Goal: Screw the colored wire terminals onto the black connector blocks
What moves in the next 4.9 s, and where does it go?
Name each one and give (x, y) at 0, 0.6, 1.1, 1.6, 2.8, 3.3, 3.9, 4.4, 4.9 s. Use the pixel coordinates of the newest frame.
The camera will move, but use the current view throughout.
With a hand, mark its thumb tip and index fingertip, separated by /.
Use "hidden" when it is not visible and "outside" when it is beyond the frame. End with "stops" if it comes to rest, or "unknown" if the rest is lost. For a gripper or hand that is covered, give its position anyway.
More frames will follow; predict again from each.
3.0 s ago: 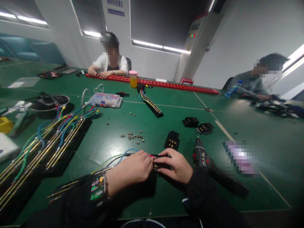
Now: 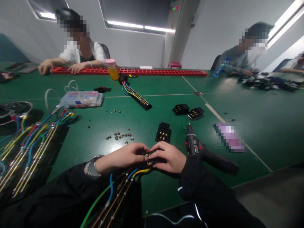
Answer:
black cordless drill: (201, 152) (201, 152) (201, 152) (196, 150) hidden (212, 174) (154, 135) (161, 148) (154, 147)
black strip with brass rods and colored wires: (119, 198) (119, 197) (118, 197) (118, 197) (120, 198) (119, 199) (118, 197) (118, 202) (118, 204)
left hand: (149, 159)/(151, 155) (149, 159)/(150, 156) (149, 159)/(150, 156) (149, 159)/(150, 156) (149, 160)/(151, 156) (149, 160)/(151, 157) (149, 160)/(151, 159) (150, 170)/(150, 157) (149, 167)/(149, 160)
right hand: (154, 166)/(149, 158) (181, 155)/(175, 142) (205, 158)/(200, 145) (203, 154)/(195, 135) unknown

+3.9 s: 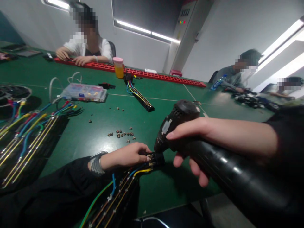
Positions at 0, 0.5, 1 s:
black strip with brass rods and colored wires: (119, 195) (118, 200) (118, 202)
left hand: (152, 160)/(153, 160) (152, 170)/(151, 157) (150, 167)/(150, 161)
right hand: (165, 136)/(177, 164) (185, 171)/(187, 186) (182, 170)/(206, 195)

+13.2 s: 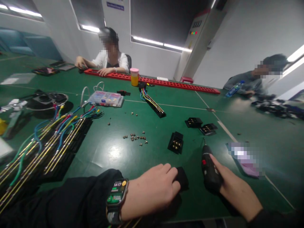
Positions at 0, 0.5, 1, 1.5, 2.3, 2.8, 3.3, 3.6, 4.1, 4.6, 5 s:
black strip with brass rods and colored wires: (131, 223) (131, 218) (127, 216) (125, 219) (126, 218) (126, 217) (128, 215) (129, 213) (128, 214) (124, 208) (121, 200)
black connector block: (181, 179) (182, 179) (180, 179) (178, 173) (177, 174) (177, 174) (177, 174) (177, 175) (175, 175) (173, 173) (172, 173)
small metal screw: (146, 143) (146, 143) (147, 145) (180, 181) hidden hidden hidden hidden hidden hidden hidden
left hand: (176, 196)/(173, 188) (173, 189)/(171, 188) (170, 190)/(170, 185) (168, 185)/(168, 182) (166, 186)/(167, 184) (167, 183)/(168, 184) (166, 182)/(168, 183) (161, 181)/(163, 177) (154, 181)/(163, 180) (156, 188)/(158, 176) (153, 187)/(156, 176)
right hand: (218, 176)/(212, 157) (192, 150)/(186, 136) (148, 147)/(148, 145) (178, 183)/(181, 184) (174, 180)/(176, 175) (185, 185)/(179, 174) (183, 190)/(176, 180) (182, 190)/(174, 180) (182, 185)/(173, 178) stops

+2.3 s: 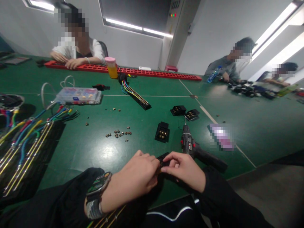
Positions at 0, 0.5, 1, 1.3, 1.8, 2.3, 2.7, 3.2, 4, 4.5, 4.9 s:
black strip with brass rods and colored wires: (114, 215) (114, 214) (116, 212) (117, 210) (117, 211) (113, 207) (107, 200) (106, 204) (104, 202) (101, 202) (100, 202)
left hand: (154, 175)/(155, 173) (154, 172)/(155, 173) (153, 172)/(155, 172) (149, 171)/(151, 167) (143, 173)/(151, 170) (144, 179)/(146, 168) (141, 179)/(144, 168) (147, 171)/(145, 165) (144, 173)/(156, 169) (145, 171)/(151, 168) (145, 170)/(151, 166)
right hand: (160, 168)/(164, 163) (171, 170)/(165, 162) (170, 175)/(162, 167) (169, 175)/(161, 168) (170, 170)/(160, 166) (171, 171)/(160, 167) (170, 171)/(159, 167) (168, 171)/(158, 168) (169, 171)/(158, 166) stops

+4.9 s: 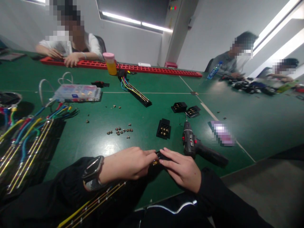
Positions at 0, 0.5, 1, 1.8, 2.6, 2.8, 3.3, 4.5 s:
black strip with brass rods and colored wires: (105, 198) (102, 198) (102, 199) (102, 197) (99, 198) (98, 198) (92, 199) (86, 150)
black connector block: (161, 157) (161, 156) (161, 158) (160, 158) (160, 157) (159, 157) (157, 157) (174, 157)
left hand: (147, 166)/(153, 163) (147, 165)/(152, 163) (147, 168)/(154, 164) (150, 168)/(153, 166) (150, 168)/(156, 167) (149, 168)/(155, 166) (150, 151)/(151, 150) (111, 166)/(112, 132)
right hand: (169, 167)/(160, 162) (168, 168)/(159, 162) (169, 172)/(159, 163) (169, 172)/(159, 164) (167, 171)/(158, 163) (167, 170)/(157, 163) (155, 175)/(152, 161) (119, 162)/(117, 136)

